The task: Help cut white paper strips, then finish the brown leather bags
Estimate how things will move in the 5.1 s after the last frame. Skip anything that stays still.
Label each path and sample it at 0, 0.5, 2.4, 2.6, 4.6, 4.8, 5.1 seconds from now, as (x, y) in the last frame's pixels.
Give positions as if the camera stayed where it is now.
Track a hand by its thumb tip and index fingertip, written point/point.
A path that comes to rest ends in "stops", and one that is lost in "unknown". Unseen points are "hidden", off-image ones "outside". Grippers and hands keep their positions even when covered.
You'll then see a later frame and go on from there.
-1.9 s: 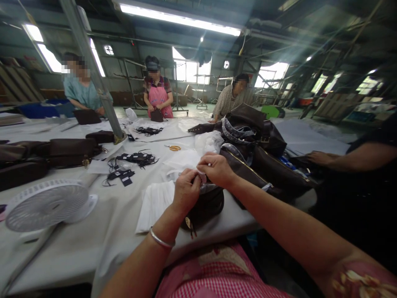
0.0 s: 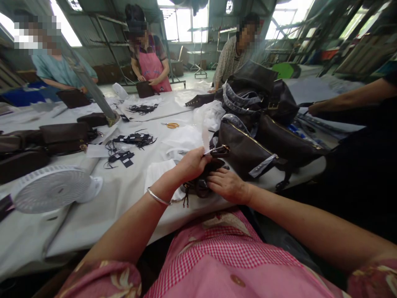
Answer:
small brown leather bag: (202, 180) (203, 177) (203, 175) (201, 174) (196, 169) (197, 170) (205, 168)
folded brown leather strap: (211, 153) (180, 140) hidden hidden hidden hidden hidden
left hand: (210, 157)/(210, 160) (182, 141)/(183, 147) unknown
right hand: (212, 188)/(207, 188) (214, 181)/(218, 185) (215, 175)/(216, 174) (214, 177)/(216, 172) (202, 157)/(200, 159) (218, 188)/(219, 180) (223, 177)/(223, 176)

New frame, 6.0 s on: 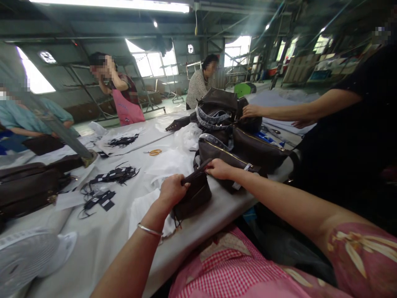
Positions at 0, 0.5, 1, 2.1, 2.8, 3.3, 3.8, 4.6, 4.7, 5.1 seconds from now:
small brown leather bag: (194, 195) (192, 195) (193, 196) (191, 196) (187, 197) (193, 207) (194, 206) (203, 198) stops
right hand: (206, 172)/(201, 172) (208, 179)/(205, 177) (210, 178)/(201, 176) (200, 172)/(197, 171) (193, 179)/(190, 181) (178, 192)/(174, 193) (180, 189)/(179, 192) (215, 176)/(210, 175) stops

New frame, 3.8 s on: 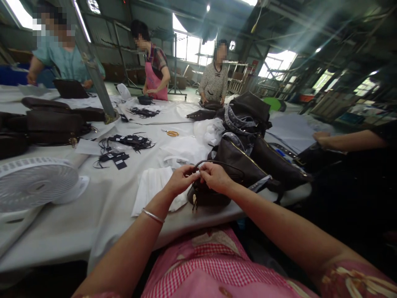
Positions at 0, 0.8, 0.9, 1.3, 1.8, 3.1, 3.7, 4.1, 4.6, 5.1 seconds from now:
left hand: (199, 176)/(198, 172) (214, 171)/(206, 173) (216, 168)/(211, 169) (218, 176)/(214, 176) (215, 173)/(212, 175) (212, 178)/(214, 177) (211, 178)/(211, 180) (210, 177)/(210, 179) (214, 186)/(213, 184) (212, 183)/(213, 177)
right hand: (202, 173)/(200, 176) (236, 174)/(231, 171) (236, 174)/(231, 171) (235, 174)/(230, 172) (218, 184)/(213, 174) (217, 193)/(213, 186) (219, 197)/(212, 187) (218, 197)/(218, 190) (231, 198)/(222, 187) (233, 189)/(234, 186)

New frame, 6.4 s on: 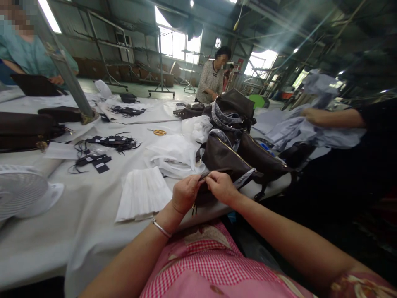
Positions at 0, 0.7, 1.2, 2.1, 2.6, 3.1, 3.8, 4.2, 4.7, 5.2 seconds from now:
small brown leather bag: (206, 193) (204, 193) (202, 182) (203, 176) stops
black hang tag with string: hidden hidden hidden hidden hidden (144, 169) (211, 207) (209, 209) (230, 219) hidden
left hand: (200, 183)/(202, 177) (198, 188)/(196, 175) (194, 190)/(192, 182) (140, 167)/(140, 165) (105, 160)/(100, 163) (149, 178)/(147, 185) (195, 205)/(191, 189) (200, 208)/(199, 201) (192, 219)/(194, 208) (151, 159)/(152, 159)
right hand: (209, 177)/(210, 185) (196, 176)/(202, 184) (207, 185)/(205, 181) (218, 196)/(219, 185) unknown

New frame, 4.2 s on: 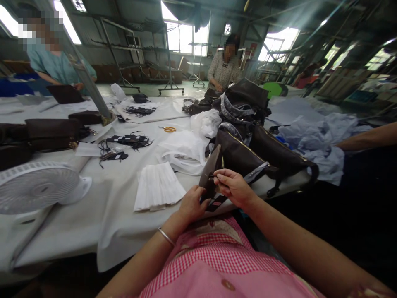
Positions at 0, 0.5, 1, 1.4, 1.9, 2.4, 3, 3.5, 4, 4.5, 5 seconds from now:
black hang tag with string: (216, 202) (238, 212) hidden hidden hidden hidden (229, 201) (228, 199) (225, 203) (221, 204) (221, 205)
left hand: (208, 201)/(207, 194) (201, 212)/(203, 201) (160, 155)/(162, 154) (213, 189)/(217, 176) (216, 199)/(214, 205) (214, 187)/(214, 190) (210, 180)/(209, 179) (205, 177)/(207, 178) (205, 178)/(208, 182) (206, 182)/(210, 177) (208, 180)/(208, 177)
right hand: (218, 176)/(216, 175) (226, 183)/(224, 186) (229, 185)/(226, 187) (229, 186)/(227, 186) (221, 199)/(216, 192) (222, 188)/(220, 190) (219, 179)/(215, 182) (215, 175)/(214, 179) (214, 179)/(208, 181) stops

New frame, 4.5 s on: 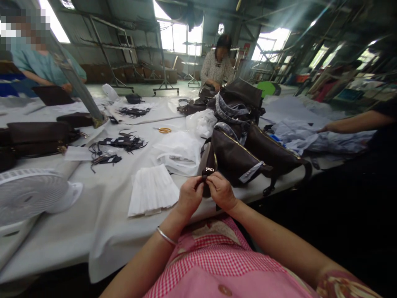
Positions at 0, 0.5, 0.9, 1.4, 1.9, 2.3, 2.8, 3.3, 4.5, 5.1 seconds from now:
left hand: (202, 184)/(206, 178) (204, 182)/(204, 178) (206, 182)/(206, 180) (204, 183)/(203, 179) (204, 182)/(205, 181) (203, 181)/(203, 182) (197, 186)/(193, 187) (207, 195)/(206, 198) stops
right hand: (209, 181)/(204, 181) (209, 180)/(205, 181) (210, 180)/(206, 181) (210, 180)/(205, 182) (209, 181)/(205, 182) (210, 185)/(206, 180) (211, 197)/(210, 187) (211, 195)/(212, 193) (209, 192)/(210, 193) (208, 192)/(209, 193)

